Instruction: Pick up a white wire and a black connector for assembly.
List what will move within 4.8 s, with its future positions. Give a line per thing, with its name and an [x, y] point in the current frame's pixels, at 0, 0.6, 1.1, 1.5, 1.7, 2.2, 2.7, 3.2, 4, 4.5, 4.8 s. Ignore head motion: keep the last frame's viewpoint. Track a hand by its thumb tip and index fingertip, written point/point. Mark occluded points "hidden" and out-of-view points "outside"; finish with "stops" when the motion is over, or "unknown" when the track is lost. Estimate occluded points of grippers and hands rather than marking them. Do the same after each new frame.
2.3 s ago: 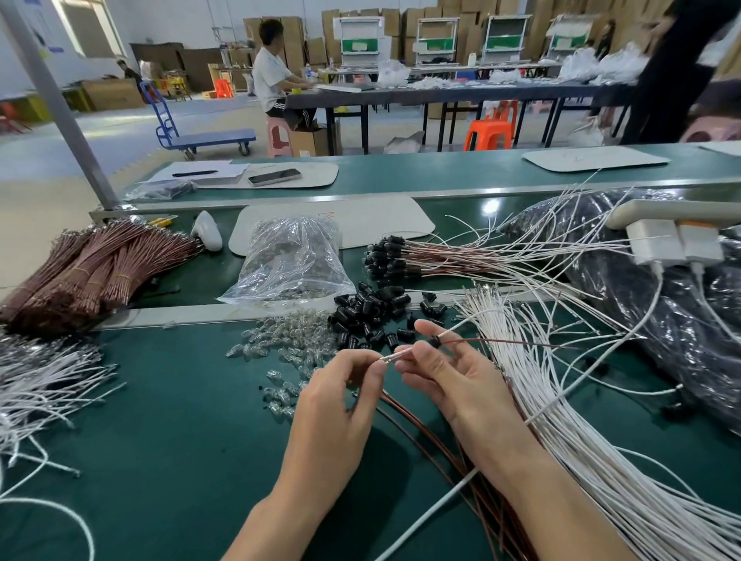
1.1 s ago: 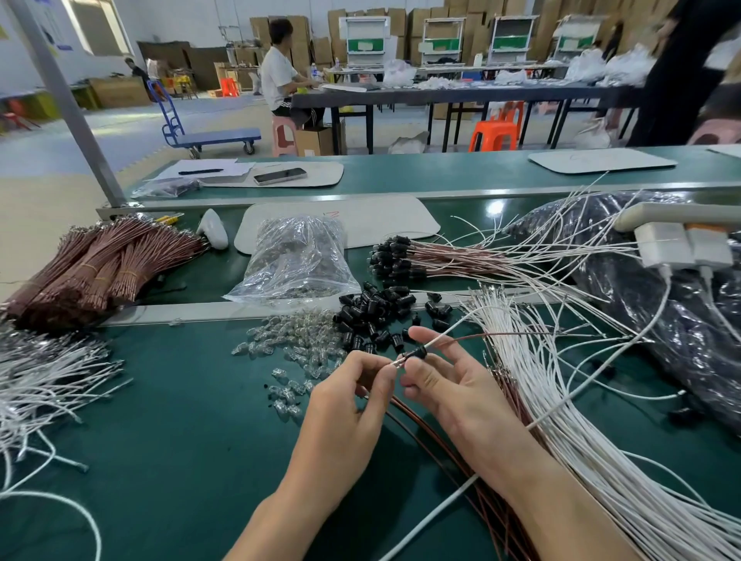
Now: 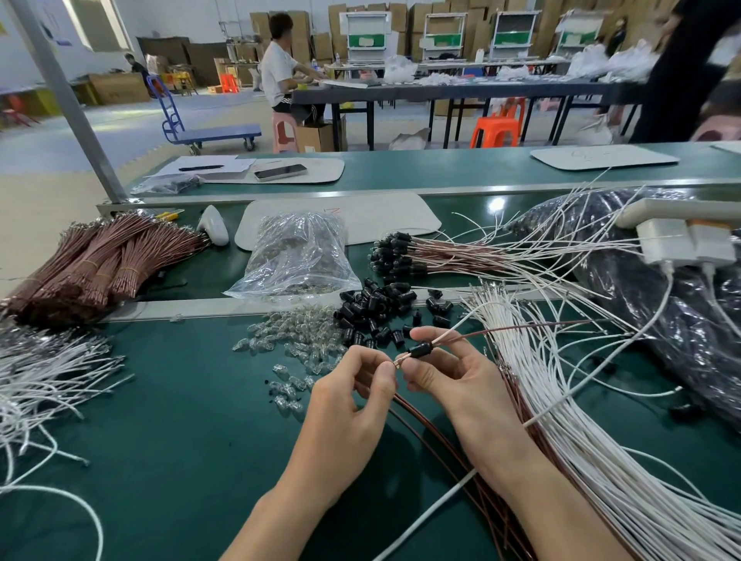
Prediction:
black connector with white and brown wires: [420, 349] [420, 351] [431, 349] stops
left hand: [391, 365]/[397, 377] [391, 367]/[396, 377] [372, 361]/[375, 370] [332, 374]/[330, 359] [331, 363]/[328, 362] [395, 365]/[400, 352] [400, 367]/[402, 360] [401, 369]/[401, 363] [402, 371]/[406, 365] stops
right hand: [402, 366]/[408, 334] [400, 365]/[412, 314] [406, 361]/[426, 310] [421, 361]/[442, 307] [421, 361]/[437, 307] [418, 359]/[430, 314] [418, 356]/[425, 318] [419, 354]/[425, 319] [417, 353]/[419, 323] [419, 360]/[416, 345] [418, 360]/[416, 344]

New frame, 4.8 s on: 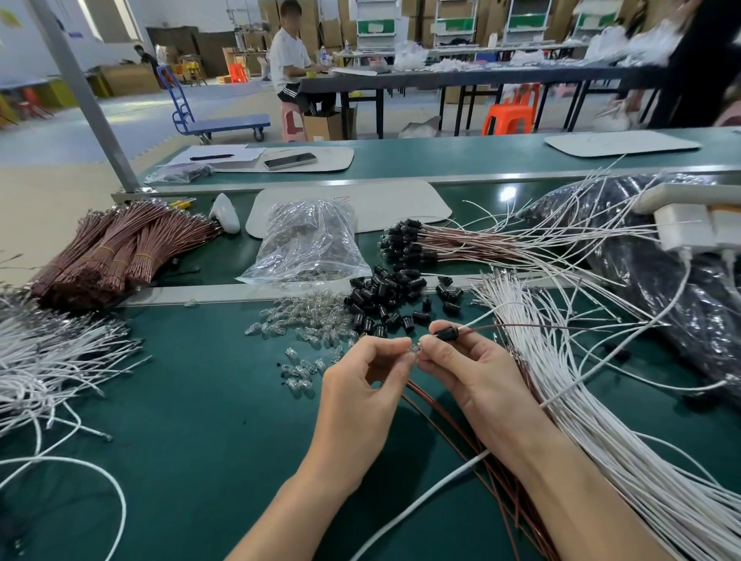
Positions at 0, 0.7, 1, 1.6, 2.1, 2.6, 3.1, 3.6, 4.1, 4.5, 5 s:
black connector with white and brown wires: [447, 333] [446, 334] [446, 338] [442, 339] [447, 335] [445, 335] [441, 338] [440, 340] [440, 340] [431, 332] [417, 342]
small clear plastic insert: [415, 348] [414, 346] [413, 348] [410, 347] [411, 347] [412, 348] [410, 350] [404, 350] [402, 351] [397, 343] [398, 350]
right hand: [428, 344]/[426, 328] [430, 344]/[423, 327] [426, 348]/[425, 332] [424, 351]/[417, 325] [428, 347]/[422, 322] [426, 346]/[422, 322] [420, 349]/[413, 330] [415, 341]/[400, 353] [414, 340]/[399, 352] [451, 310]/[414, 321] [427, 329]/[403, 331]

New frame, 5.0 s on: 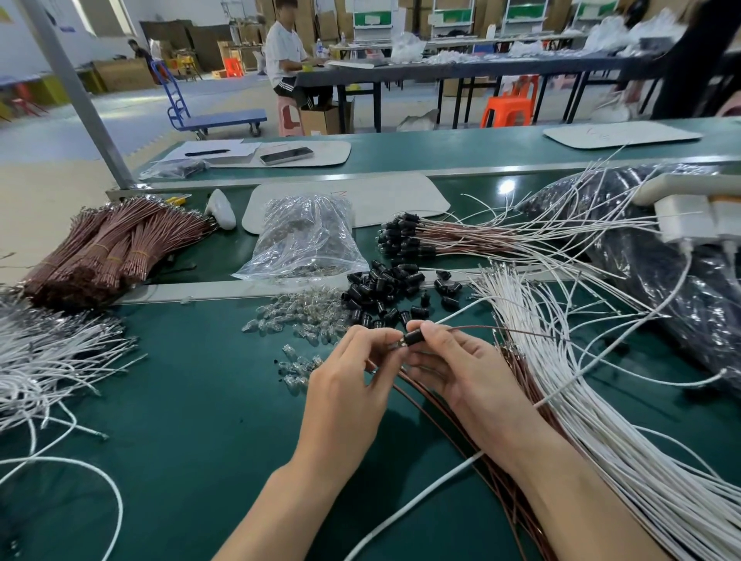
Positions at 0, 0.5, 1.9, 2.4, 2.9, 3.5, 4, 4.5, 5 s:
black connector with white and brown wires: [415, 337] [408, 338] [377, 346] [392, 338] [376, 342] [367, 352] [389, 355] [370, 334] [319, 312]
left hand: [401, 352]/[400, 338] [396, 347]/[400, 331] [390, 346]/[375, 376] [396, 348]/[398, 327] [398, 341]/[384, 353] [386, 337]/[366, 372] [378, 341]/[371, 373] [355, 321]/[362, 351] [291, 304]/[319, 330]
right hand: [425, 324]/[401, 326] [424, 324]/[400, 328] [419, 333]/[405, 341] [416, 329]/[394, 335] [404, 335]/[387, 335] [395, 345]/[376, 347] [391, 351]/[375, 348] [411, 333]/[395, 327] [483, 285]/[458, 271]

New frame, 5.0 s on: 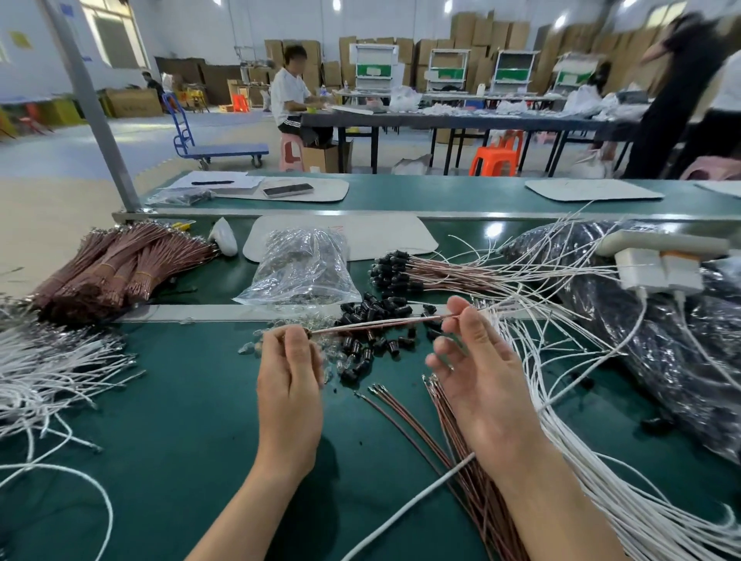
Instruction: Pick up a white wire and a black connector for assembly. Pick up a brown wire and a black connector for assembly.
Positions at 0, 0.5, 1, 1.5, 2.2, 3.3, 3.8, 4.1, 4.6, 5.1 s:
black connector with white and brown wires: [318, 332] [400, 201] [404, 246] hidden hidden hidden hidden hidden hidden hidden
brown wire: hidden hidden hidden [430, 444] [407, 435] [357, 332] [342, 327] [371, 329] [380, 341] [379, 339]
black connector: hidden hidden hidden hidden hidden [436, 326] [424, 336] [388, 365] [373, 377] [369, 379]
left hand: [293, 325]/[316, 349] [394, 203]/[394, 199] [398, 226]/[394, 225] [409, 421]/[434, 402] [366, 389]/[373, 381] [301, 352]/[306, 342] [293, 350]/[297, 323] [341, 370]/[354, 356] [357, 379]/[358, 378] [356, 377]/[356, 384]
right hand: [461, 315]/[441, 302] [542, 173]/[524, 173] [502, 254]/[493, 248] [466, 301]/[454, 288] [432, 334]/[414, 328] [440, 338]/[437, 314] [417, 345]/[423, 320] [380, 376]/[384, 347] [368, 386]/[367, 358] [364, 389]/[366, 366]

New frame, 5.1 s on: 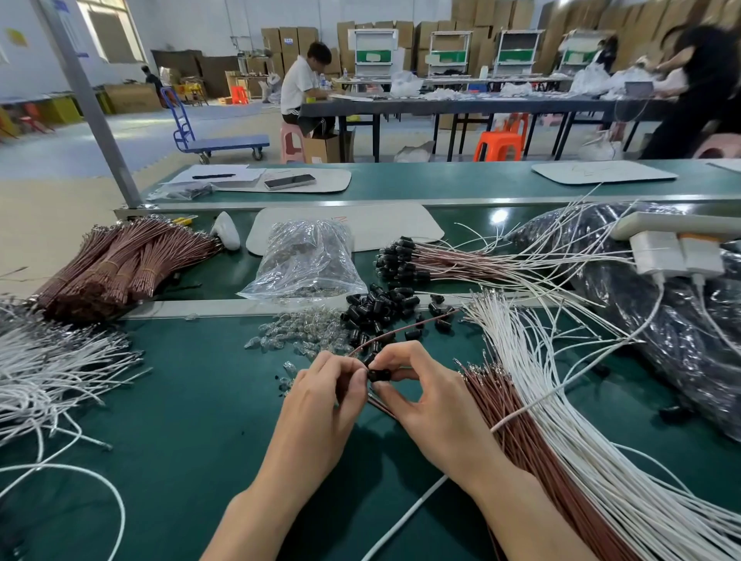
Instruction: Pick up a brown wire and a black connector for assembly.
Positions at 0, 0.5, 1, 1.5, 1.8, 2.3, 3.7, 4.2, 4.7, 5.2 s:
brown wire: [388, 334] [390, 313] [381, 322] [398, 341] [399, 338] [400, 342] [393, 335] [395, 340] [405, 343] [433, 335]
black connector: [379, 375] [383, 367] [457, 326] [469, 322] [470, 323] [472, 319] [452, 323] [447, 324] [423, 338] [418, 339]
left hand: [365, 373]/[365, 381] [347, 354]/[356, 386] [356, 368]/[368, 367] [331, 365]/[349, 357] [329, 362]/[347, 355] [333, 367]/[351, 358] [330, 361]/[348, 357] [330, 362]/[350, 359] [342, 362]/[359, 358] [362, 369]/[365, 363]
right hand: [373, 385]/[375, 362] [375, 377]/[381, 361] [466, 327]/[461, 314] [479, 322]/[473, 313] [477, 323]/[473, 312] [481, 322]/[481, 312] [459, 327]/[452, 310] [452, 329]/[445, 310] [429, 338]/[419, 318] [425, 345]/[413, 322]

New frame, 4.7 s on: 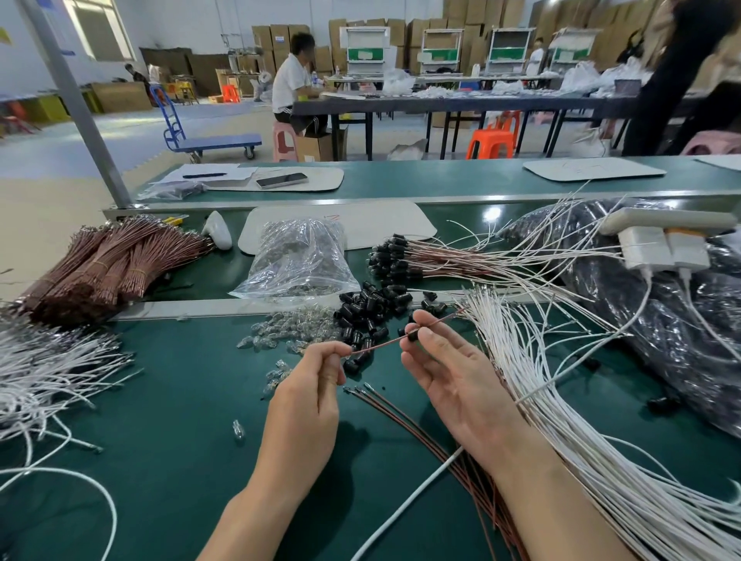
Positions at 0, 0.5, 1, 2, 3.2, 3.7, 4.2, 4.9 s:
brown wire: [396, 340] [424, 331] [445, 341] [537, 317] [624, 327] [659, 353] [675, 365] [677, 333]
black connector: [415, 335] [409, 336] [397, 347] [478, 317] [541, 322] [581, 333] [575, 337] [562, 322]
white wire: hidden hidden hidden hidden hidden hidden [513, 339] [457, 252]
left hand: [333, 361]/[351, 356] [354, 367]/[356, 361] [356, 366]/[360, 366] [379, 383]/[379, 375] [373, 390]/[385, 382] [476, 333]/[480, 342] [495, 338]/[493, 345] [387, 195]/[401, 206]
right hand: [420, 335]/[410, 316] [416, 342]/[404, 319] [401, 353]/[387, 329] [480, 321]/[482, 296] [544, 328]/[551, 297] [581, 341]/[591, 322] [583, 346]/[588, 328] [556, 325]/[551, 306]

